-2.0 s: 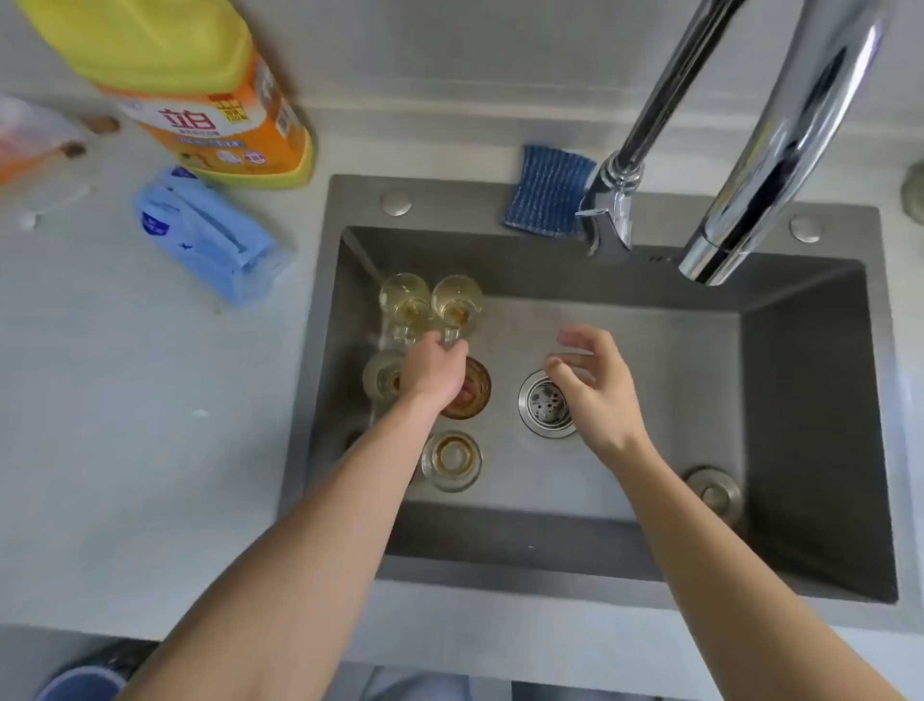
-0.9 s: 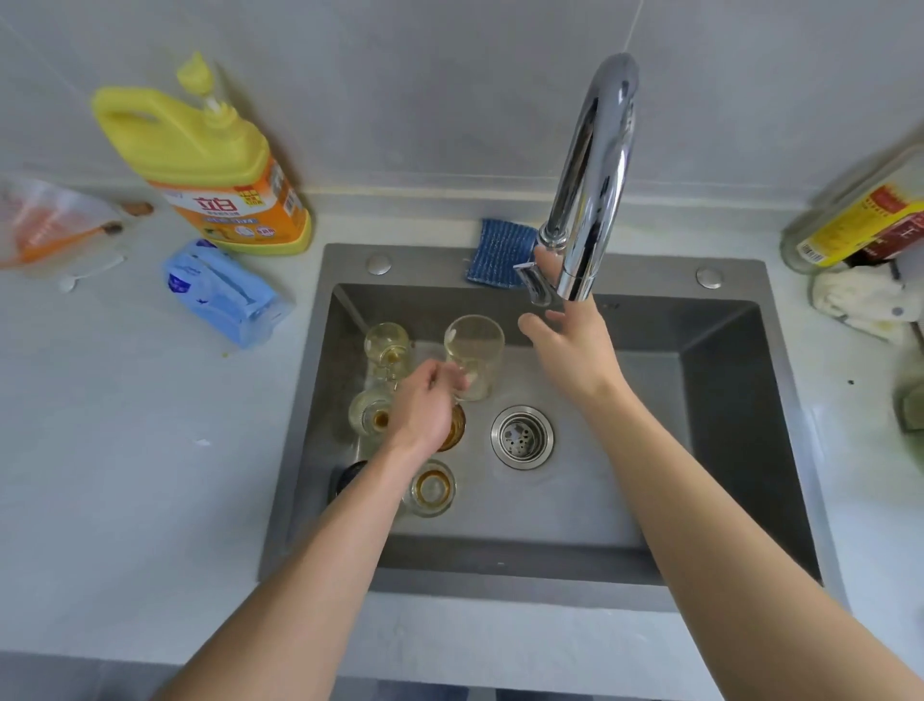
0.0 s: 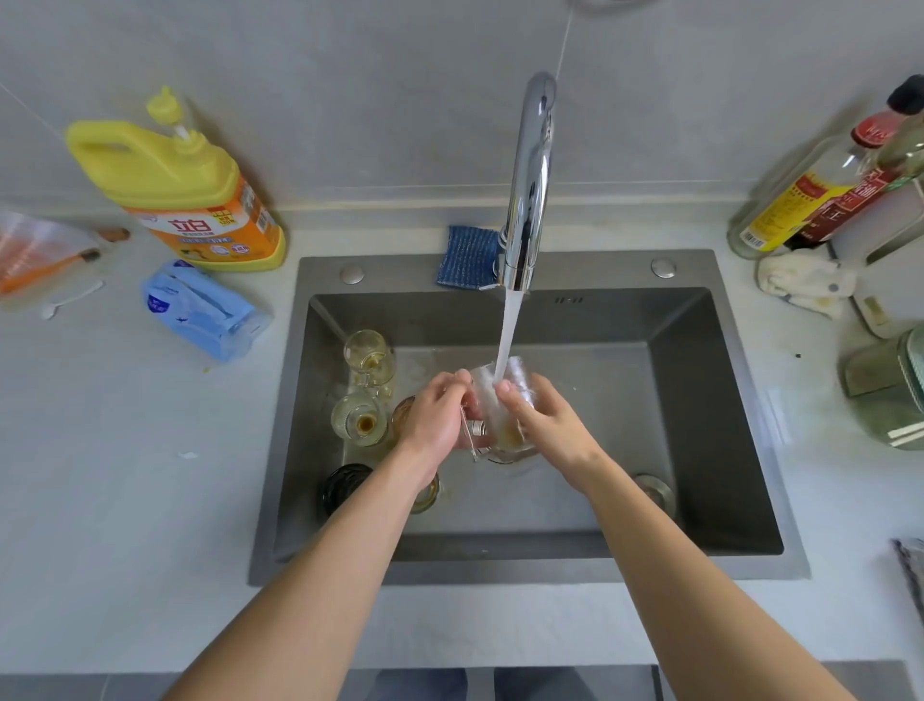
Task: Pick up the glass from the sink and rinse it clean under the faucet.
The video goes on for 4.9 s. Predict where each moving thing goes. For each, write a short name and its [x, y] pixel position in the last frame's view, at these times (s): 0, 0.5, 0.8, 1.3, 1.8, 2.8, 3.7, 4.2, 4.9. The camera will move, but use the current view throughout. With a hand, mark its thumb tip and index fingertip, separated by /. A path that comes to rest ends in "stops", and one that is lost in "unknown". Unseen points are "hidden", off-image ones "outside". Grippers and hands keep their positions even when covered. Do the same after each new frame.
clear glass mug with blue sticker: [502, 412] [508, 406] [494, 396] [495, 391] [490, 395] [495, 407] [475, 401] [477, 392] [482, 387]
left hand: [465, 371]/[477, 398] [480, 366]/[491, 376] [463, 351]/[462, 369] [499, 368]/[518, 379] [490, 359]/[514, 376] [485, 360]/[520, 392] [442, 372]/[476, 391] [467, 361]/[469, 387] [469, 347]/[475, 372]
right hand: [497, 382]/[502, 388] [514, 375]/[530, 385] [517, 366]/[513, 361] [502, 393]/[514, 363] [497, 394]/[509, 379] [523, 399]/[507, 375] [494, 403]/[497, 418] [486, 424]/[476, 409] [465, 391]/[449, 396]

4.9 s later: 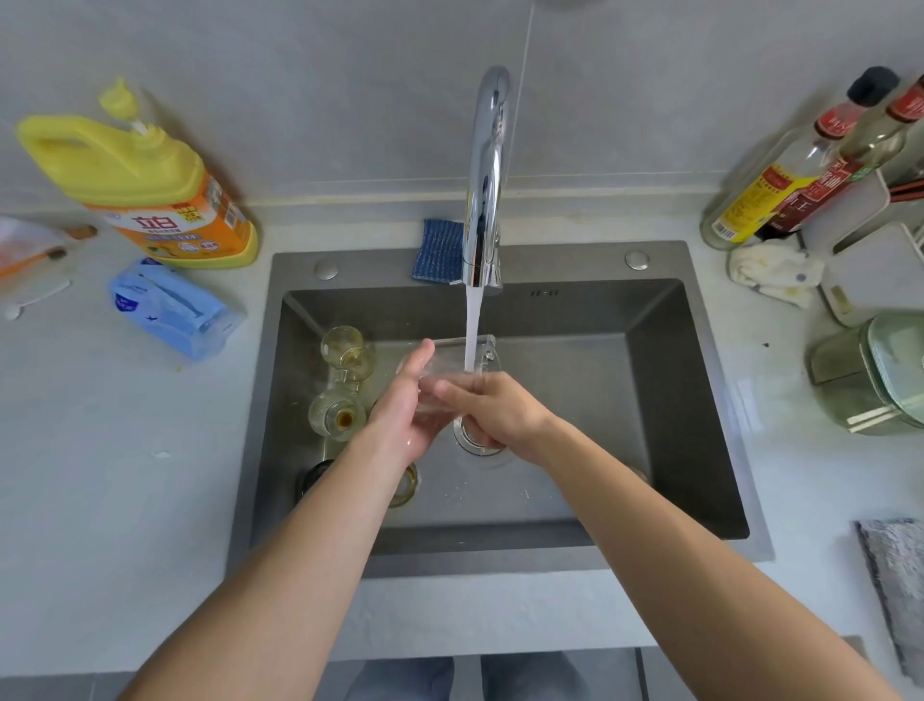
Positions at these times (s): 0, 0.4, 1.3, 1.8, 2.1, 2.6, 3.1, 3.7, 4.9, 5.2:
clear glass mug with blue sticker: [455, 382] [457, 381] [460, 388] [459, 407] [455, 392] [443, 383] [450, 385] [448, 403] [473, 405] [464, 403]
left hand: [441, 342]/[450, 367] [450, 342]/[471, 380] [433, 326]/[444, 383] [444, 359]/[455, 383] [429, 366]/[457, 377] [398, 358]/[443, 370] [419, 358]/[447, 388] [424, 366]/[437, 389] [478, 349]/[489, 355] [475, 360]/[476, 376]
right hand: [436, 386]/[421, 392] [457, 386]/[433, 377] [448, 384]/[442, 396] [479, 473]/[450, 421] [471, 409]/[450, 416] [448, 398]/[429, 398] [442, 411]/[423, 413] [451, 438]/[435, 428] [481, 363]/[492, 381] [471, 372]/[456, 375]

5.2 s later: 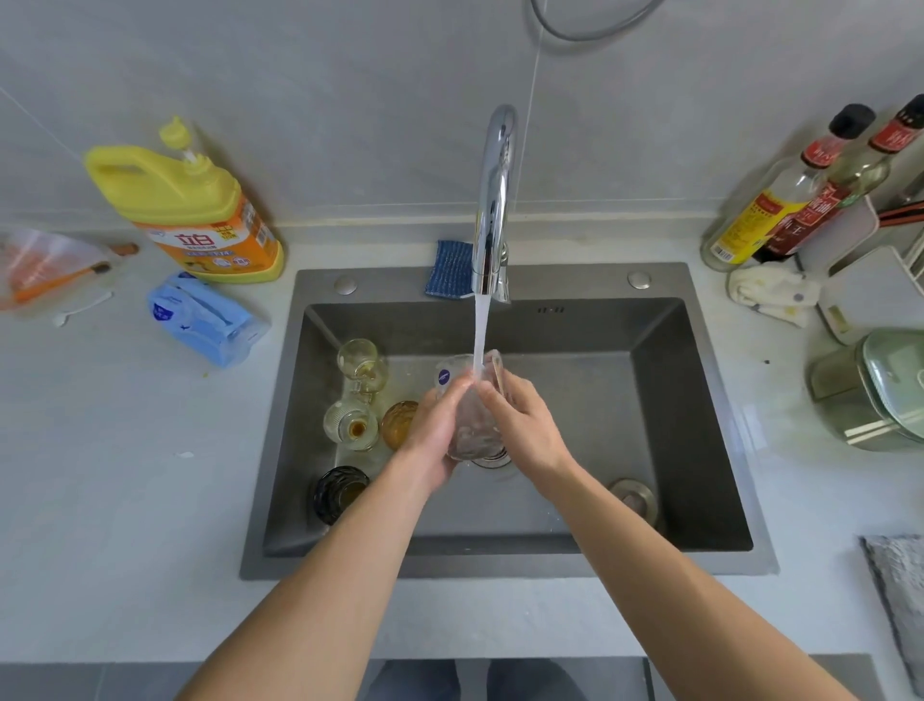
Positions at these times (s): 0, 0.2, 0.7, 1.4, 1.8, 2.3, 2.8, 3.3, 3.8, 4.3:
clear glass mug with blue sticker: [472, 409] [472, 408] [463, 389] [467, 392] [470, 393] [459, 395] [451, 391] [456, 391] [461, 399] [458, 416]
left hand: [482, 369]/[483, 385] [465, 366]/[498, 390] [478, 349]/[448, 356] [473, 353]/[491, 381] [467, 358]/[494, 370] [413, 370]/[453, 385] [433, 359]/[440, 386] [438, 353]/[450, 391] [444, 356]/[453, 395] [444, 385]/[454, 417]
right hand: [479, 379]/[465, 382] [501, 366]/[476, 358] [499, 365]/[493, 381] [486, 365]/[464, 366] [481, 365]/[489, 352] [493, 355]/[479, 384] [476, 416]/[456, 414] [466, 412]/[447, 409] [456, 428]/[440, 397] [481, 403]/[484, 379]

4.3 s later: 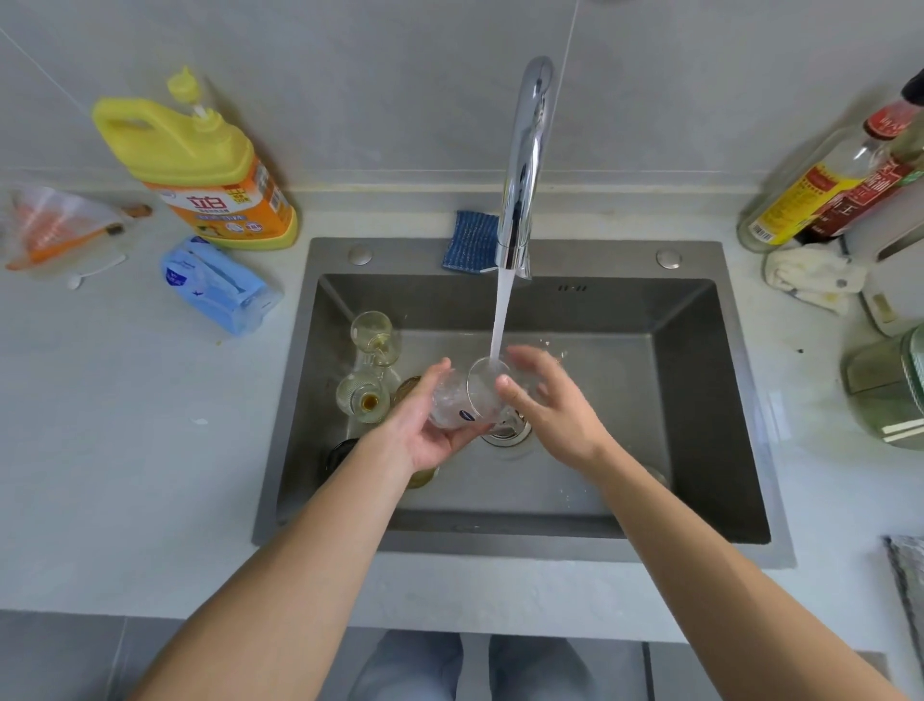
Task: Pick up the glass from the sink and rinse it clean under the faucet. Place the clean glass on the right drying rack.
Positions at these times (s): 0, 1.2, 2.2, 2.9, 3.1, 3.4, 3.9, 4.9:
clear glass mug with blue sticker: [472, 395] [500, 398] [472, 383] [484, 377] [484, 379] [495, 361] [495, 364] [531, 366]
left hand: [460, 362]/[468, 395] [497, 357]/[498, 355] [461, 362]/[483, 389] [494, 330]/[518, 359] [488, 330]/[513, 373] [502, 313]/[530, 355] [514, 310]/[540, 345] [549, 343]/[535, 356]
right hand: [497, 382]/[501, 358] [533, 393]/[519, 413] [516, 349]/[487, 346] [481, 342]/[498, 319] [512, 332]/[499, 335] [506, 291]/[489, 294] [501, 281]/[493, 303] [560, 344]/[569, 369]

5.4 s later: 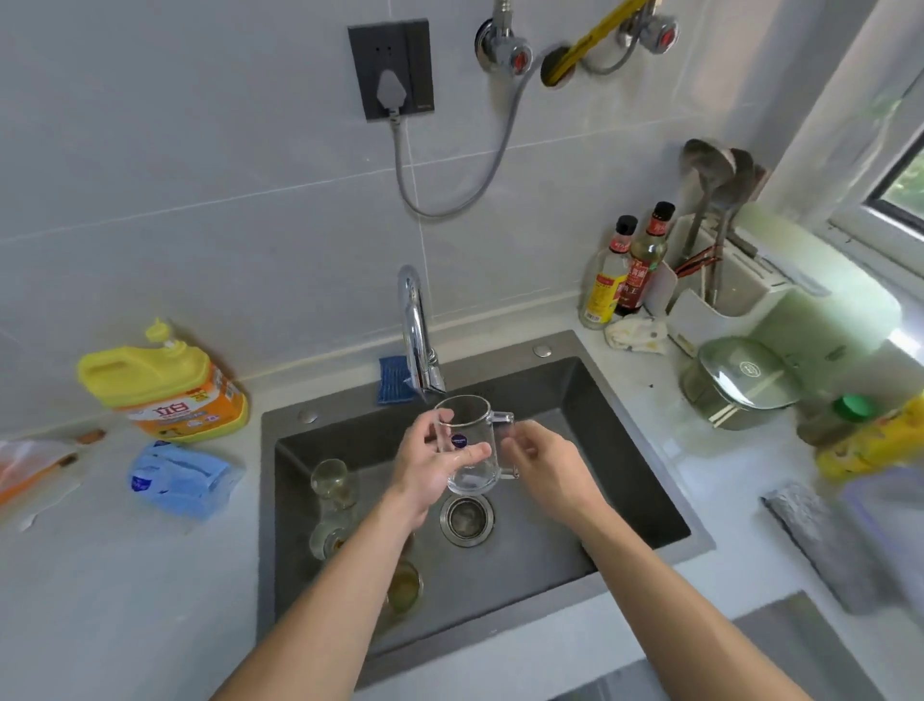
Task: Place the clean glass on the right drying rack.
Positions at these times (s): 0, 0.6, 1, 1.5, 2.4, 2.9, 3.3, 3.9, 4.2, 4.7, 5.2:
clear glass mug with blue sticker: [468, 444] [650, 554] outside hidden hidden hidden hidden hidden hidden hidden hidden
left hand: [496, 453]/[459, 417] [637, 584]/[641, 508] outside unknown
right hand: [508, 440]/[506, 448] [694, 575]/[681, 571] outside unknown

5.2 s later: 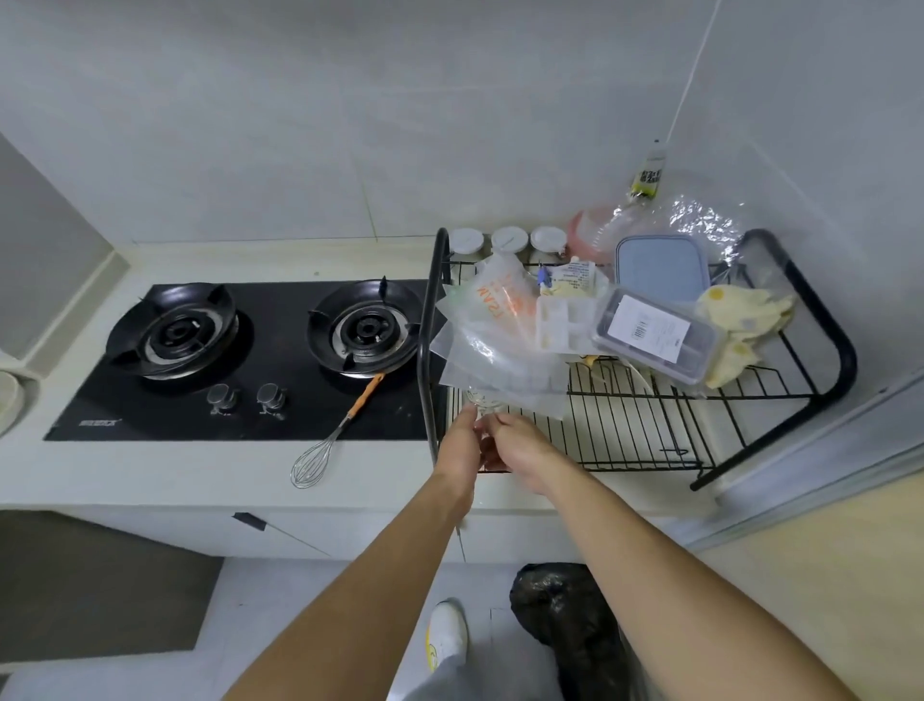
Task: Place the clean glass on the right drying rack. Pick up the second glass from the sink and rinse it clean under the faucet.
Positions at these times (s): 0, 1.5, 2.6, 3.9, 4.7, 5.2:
clear glass mug with blue sticker: [485, 409] [462, 451] hidden hidden hidden hidden
left hand: [473, 409]/[506, 426] outside outside unknown
right hand: [487, 418]/[468, 432] [406, 631]/[412, 566] outside outside outside outside

